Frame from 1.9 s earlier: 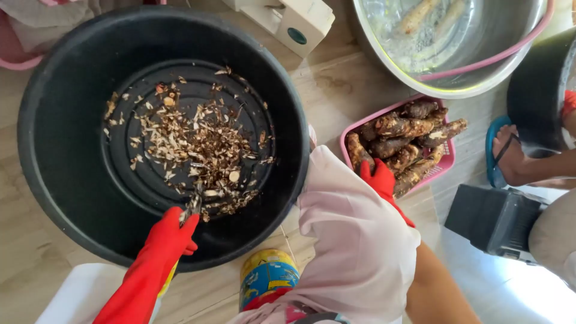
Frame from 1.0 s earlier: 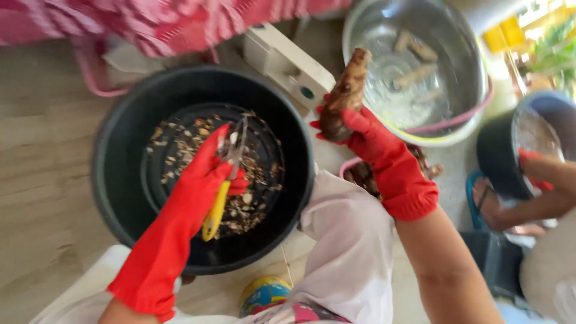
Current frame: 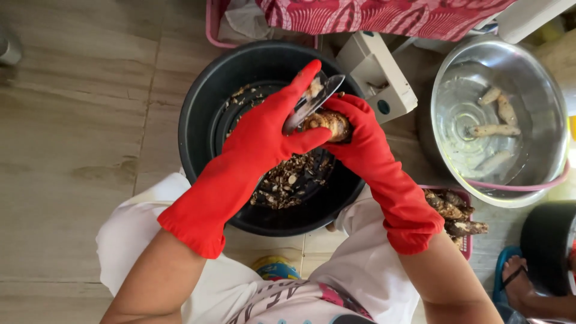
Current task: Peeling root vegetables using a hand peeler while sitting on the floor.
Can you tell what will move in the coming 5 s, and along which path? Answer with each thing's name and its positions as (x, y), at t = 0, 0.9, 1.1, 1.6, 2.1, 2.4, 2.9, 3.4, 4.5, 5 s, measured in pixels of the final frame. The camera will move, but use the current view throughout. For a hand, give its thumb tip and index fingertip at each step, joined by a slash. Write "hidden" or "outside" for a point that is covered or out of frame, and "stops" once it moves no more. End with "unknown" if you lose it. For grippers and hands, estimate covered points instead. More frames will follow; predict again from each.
large taro root: (326, 126) (330, 114) (332, 115) (358, 99) (350, 111) (342, 118) (345, 113) (342, 117) (354, 97) (350, 107)
yellow-handled knife: (293, 123) (306, 113) (311, 118) (258, 98) (327, 119) (325, 120) (320, 117) (322, 121) (332, 95) (337, 101)
left hand: (323, 139)/(315, 69) (320, 122)/(316, 76) (335, 123)/(330, 84) (284, 104)/(278, 59) (358, 142)/(354, 80) (355, 148)/(360, 89) (354, 141)/(351, 74) (351, 142)/(350, 80) (346, 92)/(332, 67) (355, 132)/(342, 62)
right hand: (325, 146)/(327, 104) (323, 134)/(332, 95) (320, 129)/(335, 94) (390, 84)/(345, 85) (371, 94)/(340, 91) (366, 101)/(337, 93) (365, 89)/(335, 102) (365, 106)/(331, 104) (392, 87)/(350, 86) (369, 93)/(340, 90)

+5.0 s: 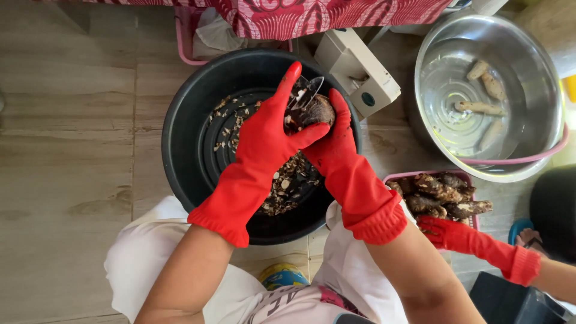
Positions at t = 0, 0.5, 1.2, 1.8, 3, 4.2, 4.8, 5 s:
large taro root: (318, 111) (317, 109) (333, 112) (329, 116) (324, 120) (356, 126) (404, 122) (415, 122)
yellow-handled knife: (299, 108) (300, 112) (310, 119) (308, 121) (295, 152) (259, 183) stops
black hand peeler: hidden hidden hidden hidden hidden hidden (310, 140) (343, 117)
left hand: (322, 136)/(296, 71) (321, 134)/(305, 81) (328, 141)/(316, 86) (329, 133)/(314, 90) (321, 157)/(324, 124) (286, 186)/(285, 189) (319, 145)/(316, 145) (346, 129)/(351, 118)
right hand: (333, 95)/(306, 96) (332, 94)/(310, 96) (343, 94)/(324, 95) (337, 97)/(318, 100) (333, 107)/(320, 104) (372, 103)/(354, 104) (438, 90)/(408, 91) (452, 94)/(420, 91)

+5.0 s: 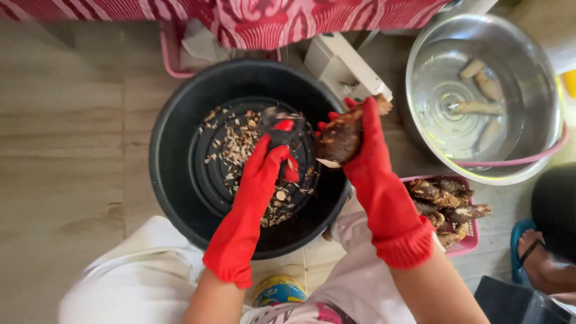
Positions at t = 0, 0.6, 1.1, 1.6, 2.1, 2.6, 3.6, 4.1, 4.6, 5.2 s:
large taro root: (348, 131) (345, 124) (310, 125) (297, 138) (311, 133) (304, 131) (271, 183) (276, 185) (278, 187) (280, 181)
black hand peeler: (280, 137) (327, 160) (301, 165) (281, 176) (275, 185) (232, 179) (203, 151) hidden hidden (223, 148)
left hand: (284, 149)/(288, 137) (340, 174)/(317, 134) (318, 175)/(284, 135) (296, 185)/(266, 148) (291, 199)/(265, 169) (237, 196)/(236, 187) (193, 125)/(177, 147) (249, 145)/(221, 167) (252, 150)/(221, 176) (207, 126)/(193, 165)
right hand: (375, 105)/(349, 101) (389, 109)/(342, 90) (341, 109)/(296, 99) (330, 114)/(287, 109) (347, 103)/(304, 95) (327, 98)/(299, 109) (276, 162)/(252, 174) (277, 159)/(263, 171) (278, 166)/(258, 167) (284, 162)/(260, 174)

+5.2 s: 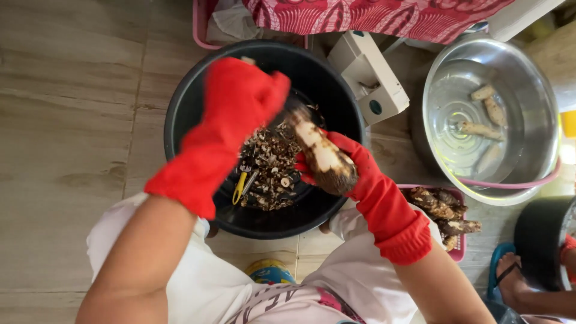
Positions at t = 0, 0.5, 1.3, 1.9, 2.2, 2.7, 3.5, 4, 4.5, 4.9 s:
black hand peeler: (286, 103) (303, 153) (301, 153) (299, 153) (299, 155) (300, 160) (303, 158) (304, 157) (284, 130) (281, 119)
left hand: (280, 78)/(257, 112) (321, 118)/(286, 135) (306, 106)/(273, 126) (318, 114)/(286, 127) (302, 103)/(275, 117) (323, 125)/(287, 139) (310, 109)/(273, 122) (326, 119)/(293, 133) (284, 86)/(266, 97) (310, 106)/(274, 119)

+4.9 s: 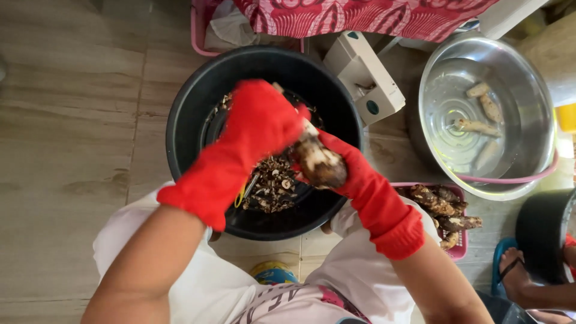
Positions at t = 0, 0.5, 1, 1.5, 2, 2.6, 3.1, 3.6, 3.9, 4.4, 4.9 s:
large taro root: (318, 157) (323, 157) (323, 152) (324, 150) (313, 162) (324, 153) (321, 148) (322, 153) (328, 155) stops
black hand peeler: (277, 122) (272, 108) (262, 99) (261, 100) (290, 156) (258, 99) (270, 105) (279, 131) (263, 100) (280, 122) (299, 140)
left hand: (305, 109)/(271, 123) (262, 77)/(245, 87) (264, 71)/(239, 92) (259, 71)/(235, 93) (310, 120)/(279, 129) (254, 74)/(231, 92) (267, 78)/(242, 98) (288, 98)/(261, 121) (259, 73)/(234, 94) (284, 81)/(257, 113) (306, 107)/(271, 133)
right hand: (325, 137)/(302, 135) (334, 141)/(307, 148) (333, 135)/(307, 144) (334, 133)/(308, 137) (318, 138)/(300, 143) (338, 132)/(311, 149) (333, 131)/(303, 141) (333, 133)/(303, 147) (341, 138)/(310, 150) (342, 129)/(312, 150) (338, 131)/(313, 153)

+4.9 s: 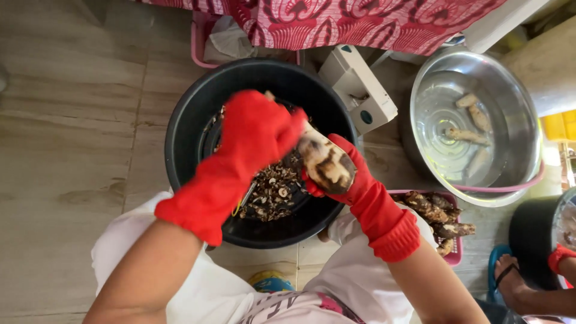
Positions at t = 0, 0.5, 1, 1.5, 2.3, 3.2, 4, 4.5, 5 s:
large taro root: (324, 158) (334, 127) (342, 112) (342, 109) (342, 113) (352, 120) (342, 120) (330, 126) (341, 122)
black hand peeler: (295, 146) (287, 118) (333, 146) (329, 150) (304, 155) (295, 172) (322, 156) (293, 146) (316, 133)
left hand: (302, 114)/(268, 139) (285, 113)/(276, 121) (342, 146)/(324, 116) (341, 148)/(320, 117) (318, 158)/(297, 129) (299, 178)/(285, 152) (340, 154)/(322, 119) (312, 156)/(289, 137) (335, 137)/(309, 107)
right hand: (333, 137)/(310, 159) (355, 115)/(330, 126) (363, 102)/(333, 102) (357, 109)/(347, 103) (351, 105)/(348, 103) (365, 104)/(358, 95) (343, 106)/(349, 98) (342, 113)/(336, 114) (359, 106)/(339, 104)

